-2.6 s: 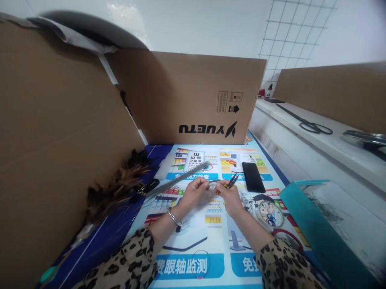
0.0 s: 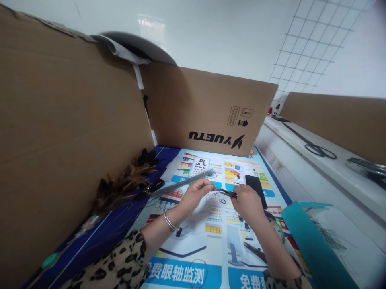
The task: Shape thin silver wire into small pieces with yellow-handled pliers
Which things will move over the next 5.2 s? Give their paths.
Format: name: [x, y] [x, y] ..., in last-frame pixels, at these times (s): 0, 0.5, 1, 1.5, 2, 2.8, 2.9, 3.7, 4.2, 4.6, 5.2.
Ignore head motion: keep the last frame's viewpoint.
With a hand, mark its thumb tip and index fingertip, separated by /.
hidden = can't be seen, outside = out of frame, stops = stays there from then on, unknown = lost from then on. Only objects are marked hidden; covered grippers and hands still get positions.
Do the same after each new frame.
yellow-handled pliers: [232, 194] [230, 196] [230, 196] [229, 196] [229, 196] [229, 195] [229, 195] [229, 196] [229, 196] [227, 197] [240, 190]
thin silver wire piece: [217, 189] [216, 191] [216, 191] [217, 190] [217, 190] [217, 191] [217, 191] [216, 191] [217, 191] [216, 191] [224, 184]
left hand: [212, 186]/[213, 189] [213, 188]/[214, 191] [213, 188]/[215, 192] [214, 189]/[216, 193] [214, 190]/[216, 194] [214, 189]/[216, 193] [214, 189]/[216, 193] [213, 189]/[215, 193] [215, 190]/[215, 191] [214, 189]/[215, 193] [222, 179]/[221, 186]
right hand: [236, 196]/[236, 195] [233, 198]/[233, 197] [233, 196]/[234, 196] [231, 194]/[234, 195] [229, 192]/[233, 196] [231, 196]/[234, 194] [231, 196]/[234, 195] [229, 195]/[232, 196] [229, 196]/[233, 198] [227, 194]/[231, 197] [241, 192]/[244, 192]

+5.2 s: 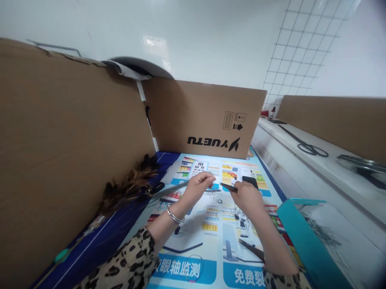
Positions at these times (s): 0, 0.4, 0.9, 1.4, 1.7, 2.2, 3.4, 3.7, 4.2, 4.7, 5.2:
yellow-handled pliers: [233, 189] [234, 187] [230, 180] [220, 179] [217, 179] [216, 179] [217, 181] [216, 183] stops
thin silver wire piece: [216, 181] [216, 178] [209, 171] [202, 170] [203, 172] [204, 173] [206, 175] [206, 177] stops
left hand: [214, 177]/[213, 184] [215, 176]/[216, 179] [207, 171]/[209, 174] [199, 168]/[203, 167] [200, 169]/[203, 169] [201, 171]/[204, 171] [203, 172]/[206, 174] [205, 174]/[206, 176] stops
right hand: [234, 190]/[237, 191] [229, 190]/[234, 193] [224, 181]/[233, 185] [214, 178]/[225, 179] [210, 180]/[224, 180] [211, 181]/[223, 181] [211, 184]/[223, 184] [211, 186]/[222, 188] [212, 187]/[221, 191] [212, 186]/[221, 189] [211, 186]/[222, 186]

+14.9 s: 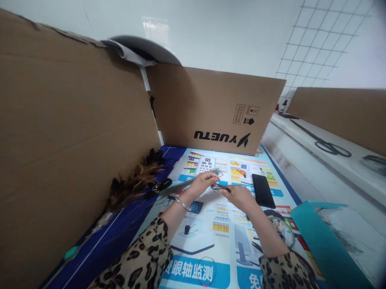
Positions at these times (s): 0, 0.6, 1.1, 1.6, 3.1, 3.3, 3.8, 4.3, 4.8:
left hand: [218, 179]/[218, 182] [213, 183]/[215, 183] [211, 183]/[213, 184] [210, 183]/[211, 185] [209, 182]/[211, 185] [209, 182]/[210, 185] [209, 183]/[210, 187] stops

